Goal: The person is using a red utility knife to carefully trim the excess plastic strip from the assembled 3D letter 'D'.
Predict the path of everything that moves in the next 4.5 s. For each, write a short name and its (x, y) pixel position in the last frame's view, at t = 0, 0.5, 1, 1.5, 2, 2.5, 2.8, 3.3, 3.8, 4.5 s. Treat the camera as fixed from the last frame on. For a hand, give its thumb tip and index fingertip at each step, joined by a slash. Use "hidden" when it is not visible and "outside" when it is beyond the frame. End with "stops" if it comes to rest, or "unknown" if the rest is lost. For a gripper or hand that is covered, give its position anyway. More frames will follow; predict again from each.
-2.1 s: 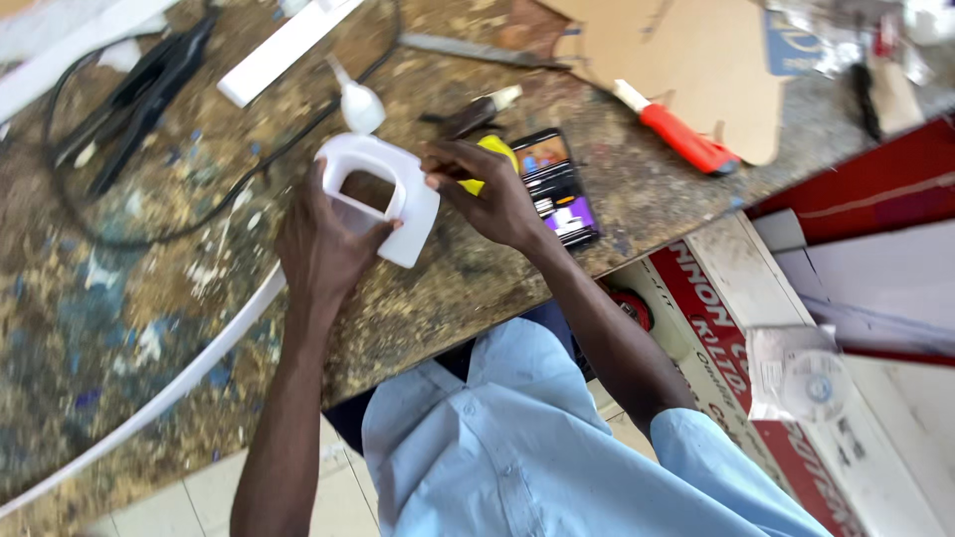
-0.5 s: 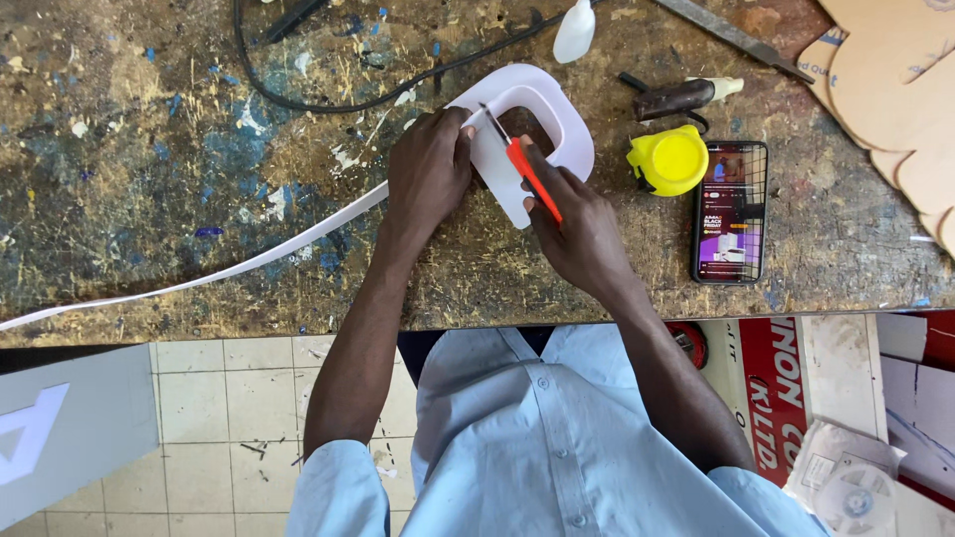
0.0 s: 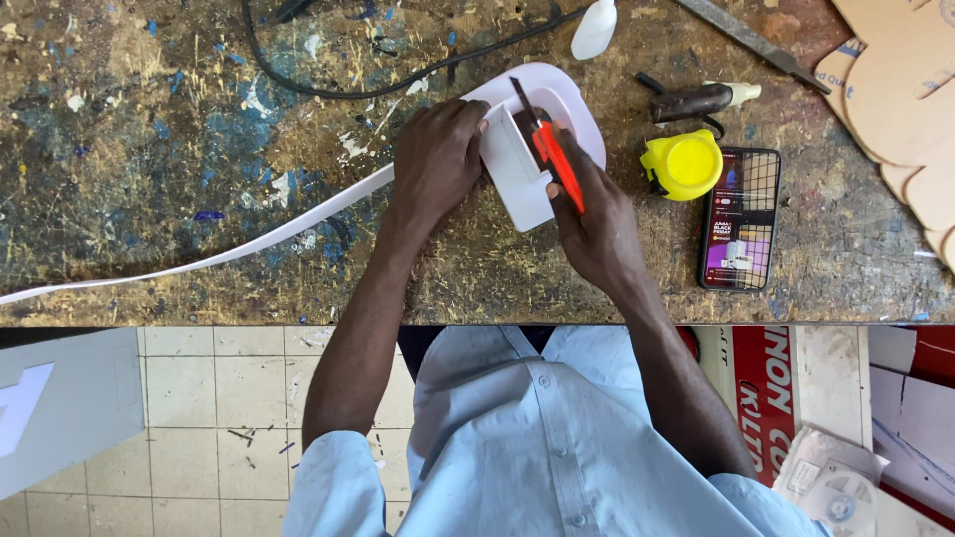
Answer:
white 3D letter D: (534, 140) (536, 137) (491, 192) (442, 193) (406, 197) (401, 187) (393, 170) (393, 159) (395, 156) (395, 150)
red utility knife: (554, 157) (546, 157) (547, 141) (506, 172) (484, 196) (492, 191) (470, 174) (476, 178) (490, 189) (498, 198)
long white plastic strip: (224, 257) (218, 251) (162, 116) (156, 92) (170, 100) (192, 92) (198, 73) (315, 49) (321, 47) (317, 40)
left hand: (480, 124)/(486, 114) (488, 125)/(491, 116) (492, 135)/(488, 129) (483, 222)/(452, 163) (440, 227)/(424, 184) (441, 205)/(401, 136) (435, 191)/(397, 126) (437, 185)/(404, 133) (437, 187)/(404, 142) (438, 182)/(409, 147)
right hand: (556, 185)/(557, 122) (551, 192)/(551, 129) (544, 166)/(558, 109) (508, 190)/(522, 140) (501, 220)/(480, 172) (532, 216)/(491, 177) (521, 202)/(482, 168) (522, 201)/(486, 171) (537, 200)/(492, 170) (540, 211)/(505, 186)

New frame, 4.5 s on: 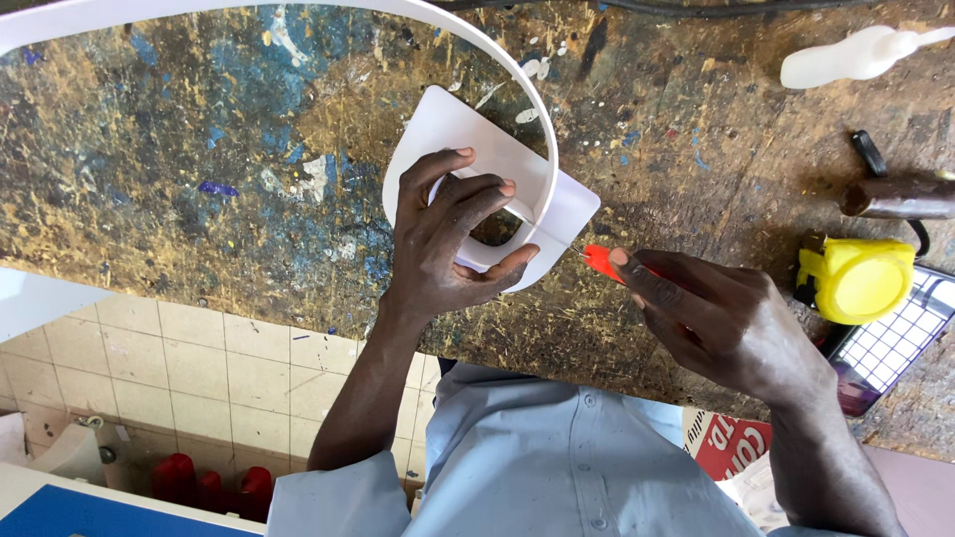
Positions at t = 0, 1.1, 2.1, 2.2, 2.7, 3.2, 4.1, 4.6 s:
white 3D letter D: (485, 186) (483, 167) (506, 222) (526, 235) (587, 275) (622, 287) (665, 259) (707, 285)
red utility knife: (601, 261) (607, 264) (656, 273) (673, 263) (699, 295) (717, 277) (842, 324) (901, 347)
long white plastic strip: (403, 6) outside (376, 69) stops
left hand: (534, 240)/(509, 194) (537, 240)/(504, 198) (532, 254)/(513, 226) (556, 263)/(539, 222) (622, 286)/(604, 252) (667, 303)/(656, 262) (634, 302)/(704, 224) (667, 316)/(775, 264)
right hand: (653, 299)/(622, 266) (667, 294)/(602, 258) (660, 308)/(675, 253) (659, 300)/(690, 257) (727, 360)/(728, 333) (692, 310)/(740, 290) (848, 391)/(850, 313) (851, 372)/(874, 327)

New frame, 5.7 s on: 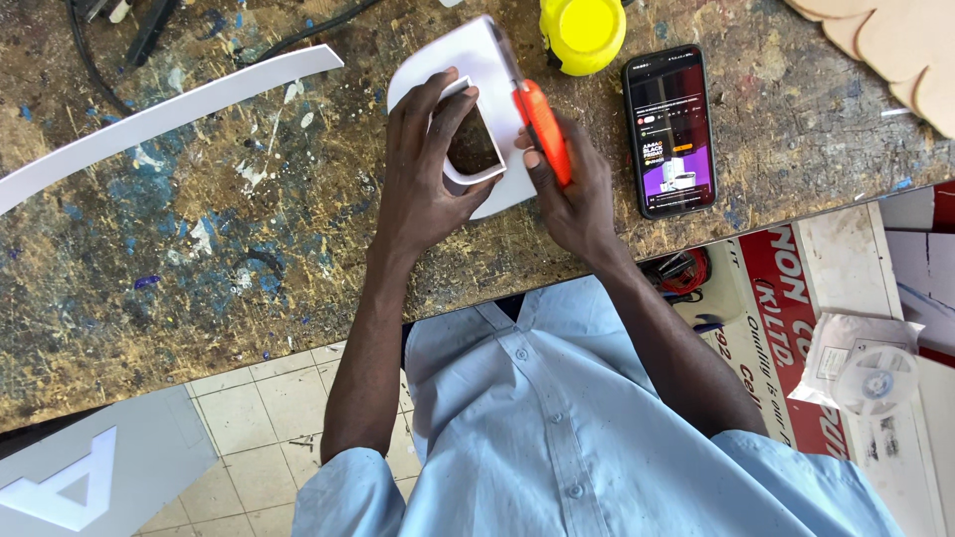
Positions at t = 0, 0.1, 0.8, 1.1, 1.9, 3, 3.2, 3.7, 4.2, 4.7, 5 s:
white 3D letter D: (467, 122) (464, 108) (459, 107) (449, 102) (453, 117) (424, 104) (425, 98) (425, 78) stops
red utility knife: (537, 122) (558, 114) (561, 114) (569, 123) (552, 118) (513, 167) (512, 174) (495, 161) (490, 152) stops
left hand: (503, 166)/(470, 92) (503, 161)/(461, 94) (495, 157)/(430, 78) (488, 155)/(411, 92) (494, 157)/(436, 85) (453, 134)/(359, 66) (451, 132)/(367, 58) (448, 114)/(363, 46) stops
right hand: (530, 157)/(536, 114) (545, 150)/(553, 113) (547, 149)/(557, 112) (552, 154)/(562, 120) (539, 149)/(552, 114) (531, 204)/(521, 146) (533, 212)/(519, 157) (524, 207)/(507, 148) (523, 201)/(505, 143) (528, 205)/(501, 149) (529, 201)/(505, 142)

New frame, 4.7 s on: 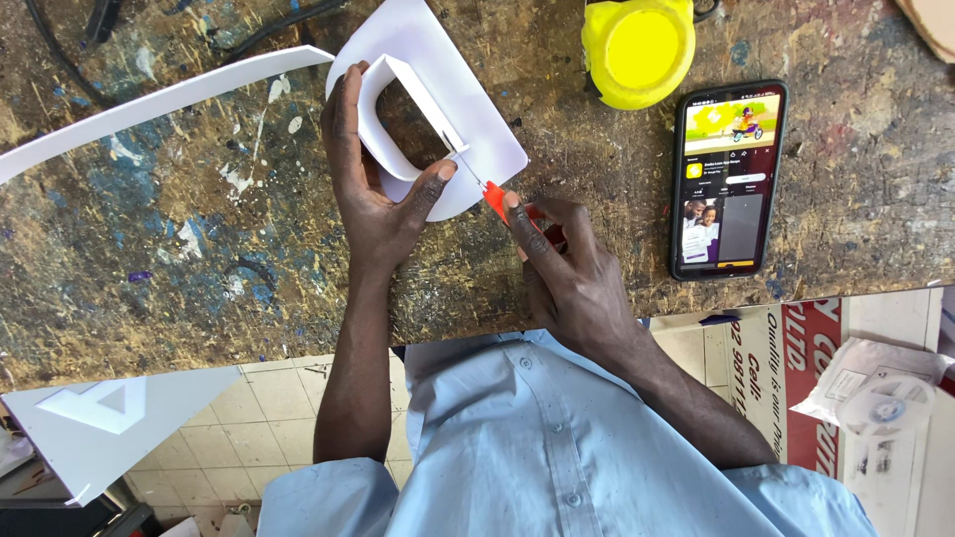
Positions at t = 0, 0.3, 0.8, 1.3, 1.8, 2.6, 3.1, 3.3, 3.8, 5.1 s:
white 3D letter D: (424, 109) (424, 109) (419, 113) (416, 117) (415, 117) (419, 116) (419, 129) (419, 137) (429, 145) (422, 157)
red utility knife: (495, 200) (501, 196) (490, 191) (491, 192) (494, 195) (497, 197) (500, 198) (513, 189) (514, 221) (843, 199)
left hand: (449, 157)/(351, 74) (450, 159)/(351, 74) (448, 158)/(350, 74) (450, 157)/(349, 73) (448, 156)/(349, 73) (451, 159)/(350, 75) (446, 166)/(351, 81) (445, 161)/(348, 91) (446, 162)/(354, 90) (443, 169)/(366, 103)
right hand: (538, 256)/(511, 200) (540, 252)/(517, 191) (535, 249)/(505, 193) (538, 255)/(504, 194) (543, 263)/(507, 197) (543, 267)/(512, 199) (549, 252)/(506, 198) (572, 221)/(518, 187) (543, 263)/(525, 210) (807, 195)/(830, 164)

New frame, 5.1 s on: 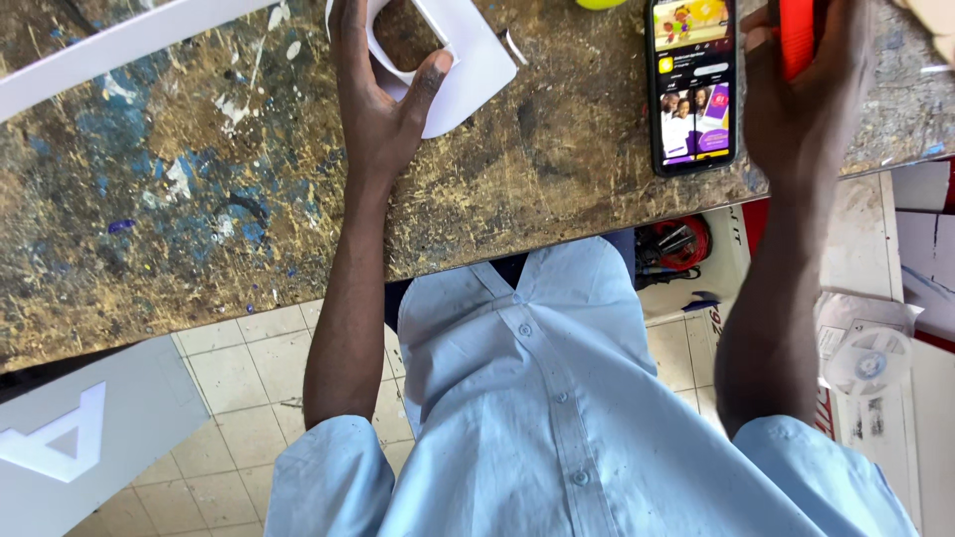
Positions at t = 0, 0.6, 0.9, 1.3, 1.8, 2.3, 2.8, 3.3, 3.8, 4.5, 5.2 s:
white 3D letter D: (424, 42) (421, 40) (419, 40) (421, 38) (422, 46) (425, 49) (411, 50) (404, 52) (387, 50) (419, 65) (424, 67)
red utility knife: (795, 30) (798, 12) (771, 11) (683, 23) (535, 42) (516, 56) (492, 66) (491, 71) (498, 55) (511, 39) outside
left hand: (443, 56)/outside (443, 55)/outside (440, 56)/outside (442, 56)/outside (447, 91)/outside (415, 96)/outside (449, 88)/(308, 2) (437, 89)/(307, 5) (431, 93)/outside (421, 86)/outside outside
right hand: (766, 39)/outside (758, 15)/outside (738, 29)/outside (649, 50)/(682, 9) (520, 73)/(541, 40) (491, 93)/(523, 43) (467, 111)/(499, 61) (468, 114)/(499, 67) (484, 92)/(502, 49) (522, 38)/(508, 75) (527, 27)/(511, 11)

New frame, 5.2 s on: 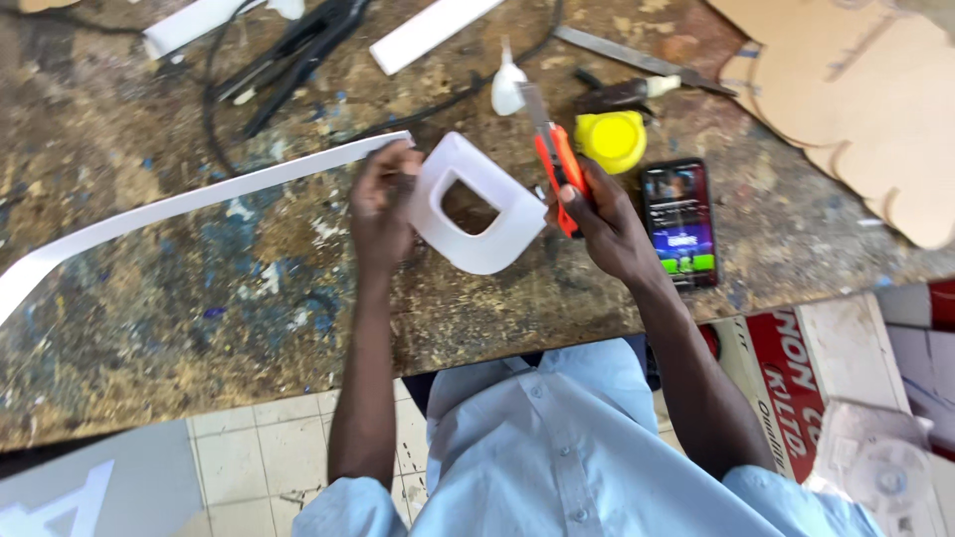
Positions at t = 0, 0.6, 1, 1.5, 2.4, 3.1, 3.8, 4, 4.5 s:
white 3D letter D: (475, 203) (475, 203) (475, 203) (469, 197) (469, 203) (465, 200) (482, 211) (485, 210) (485, 219)
red utility knife: (557, 164) (730, 87) (733, 109) (733, 109) (733, 109) (733, 109) (733, 109) (733, 109) hidden
long white plastic strip: (194, 198) (231, 195) (245, 206) (248, 216) (279, 282) (224, 276) (201, 272) (195, 277) (205, 290)
left hand: (416, 166)/(408, 141) (373, 165)/(356, 134) (375, 176)/(378, 167) (429, 219)/(439, 208) (471, 261)/(445, 242) (426, 226)/(422, 230) (410, 213)/(414, 202) (422, 211)/(428, 194) (479, 208)/(483, 180)
right hand: (560, 188)/(548, 177) (743, 118)/(760, 74) (597, 187)/(579, 178) (451, 231)/(443, 218) (478, 252)/(487, 224) (476, 247)/(470, 229) (474, 261)/(496, 191) (470, 275)/(494, 189) (484, 251)/(509, 197)

